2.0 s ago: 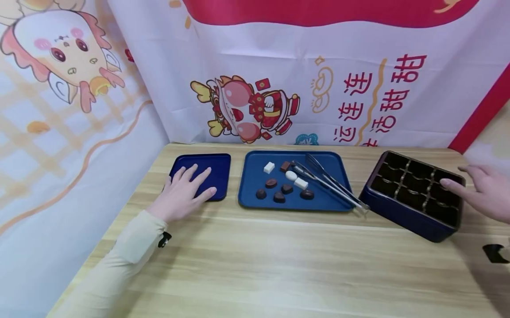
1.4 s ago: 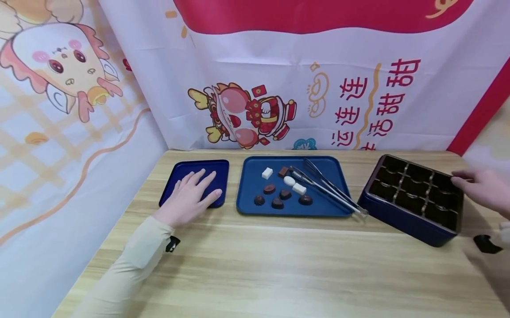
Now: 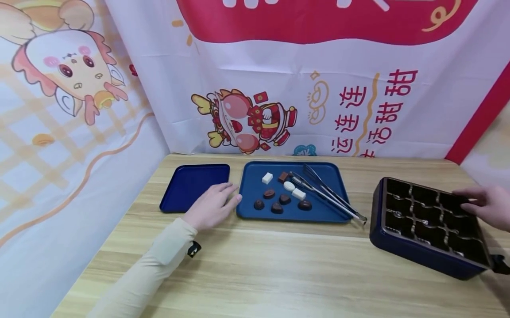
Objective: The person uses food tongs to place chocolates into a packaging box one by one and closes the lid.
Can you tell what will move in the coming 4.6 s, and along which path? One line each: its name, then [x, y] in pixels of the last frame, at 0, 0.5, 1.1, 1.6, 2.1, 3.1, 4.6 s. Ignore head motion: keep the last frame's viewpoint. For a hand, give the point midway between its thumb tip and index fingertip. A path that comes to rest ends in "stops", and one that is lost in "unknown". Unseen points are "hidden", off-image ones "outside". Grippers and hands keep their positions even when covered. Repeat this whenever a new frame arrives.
square chocolate box with compartments: [429, 224] [434, 247] [416, 264] [396, 269] [374, 272] [348, 275] [303, 257]
left hand: [235, 190] [251, 193] [268, 202] [270, 211] [267, 216] [279, 209] [277, 207]
right hand: [453, 199] [449, 216] [436, 228] [414, 231] [386, 225] [360, 224] [327, 211]

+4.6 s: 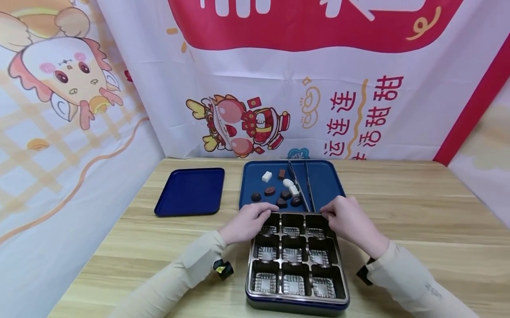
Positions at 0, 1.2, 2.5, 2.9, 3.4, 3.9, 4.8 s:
metal food tongs: [303, 186] [303, 186] hidden [295, 167] [285, 169] stops
right hand: [319, 212] [317, 188] unknown

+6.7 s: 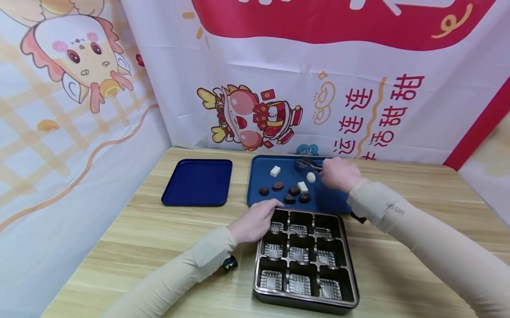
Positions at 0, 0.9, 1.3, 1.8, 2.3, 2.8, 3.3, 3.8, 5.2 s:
metal food tongs: [318, 166] [324, 168] [328, 172] [328, 183] [317, 205] [307, 215] [303, 215] [304, 214] [336, 189]
square brown chocolate: [302, 164] [302, 164] [303, 166] [301, 178] [283, 202] [275, 214] [274, 220] [274, 223] [276, 226]
right hand: [320, 177] [332, 180] [343, 187] [349, 197] [335, 212] [329, 223] [322, 219] [321, 218] [349, 191]

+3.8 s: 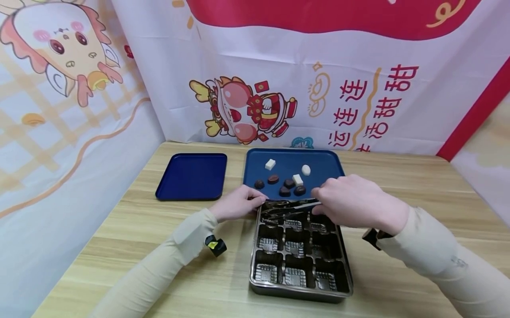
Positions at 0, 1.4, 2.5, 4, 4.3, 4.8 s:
metal food tongs: [298, 208] [330, 182] [328, 184] [328, 182] [331, 178] [336, 174]
oval dark chocolate: [300, 190] [300, 190] [300, 190] [300, 184] [303, 182] [305, 177]
right hand: [316, 211] [344, 184] [336, 186] [338, 188] [345, 186] [348, 181]

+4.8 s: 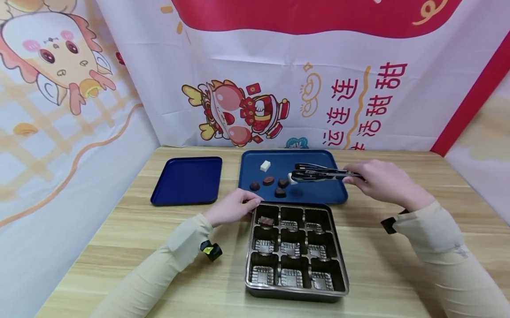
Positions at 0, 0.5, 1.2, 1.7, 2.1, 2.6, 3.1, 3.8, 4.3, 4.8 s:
metal food tongs: [328, 173] [327, 179] [322, 202] [318, 207] [317, 211] [322, 205] [328, 180] [323, 175] [313, 174] [309, 176]
oval dark chocolate: [299, 177] [295, 183] [292, 210] [289, 217] [290, 221] stops
right hand: [340, 180] [342, 183] [339, 201] [337, 210] [335, 213] [336, 207] [344, 184] [334, 181] [322, 181] [317, 183]

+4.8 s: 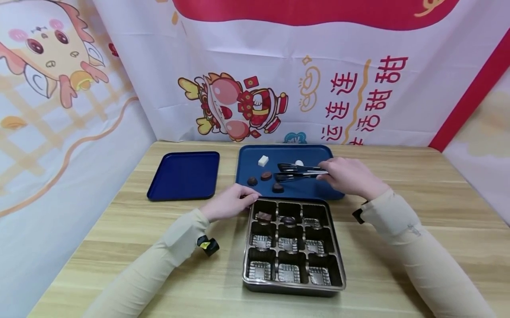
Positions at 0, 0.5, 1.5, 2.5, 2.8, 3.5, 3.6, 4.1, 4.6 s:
metal food tongs: [308, 171] [305, 173] [306, 174] [320, 163] [331, 162] [346, 178] [348, 181] [349, 197] [347, 201]
rounded dark chocolate: [280, 178] [280, 178] [281, 175] [291, 165] [302, 163] [313, 181] [313, 185] [315, 203] [314, 208]
right hand: [316, 179] [314, 179] [316, 181] [332, 172] [344, 170] [362, 183] [362, 185] [366, 203] [367, 208]

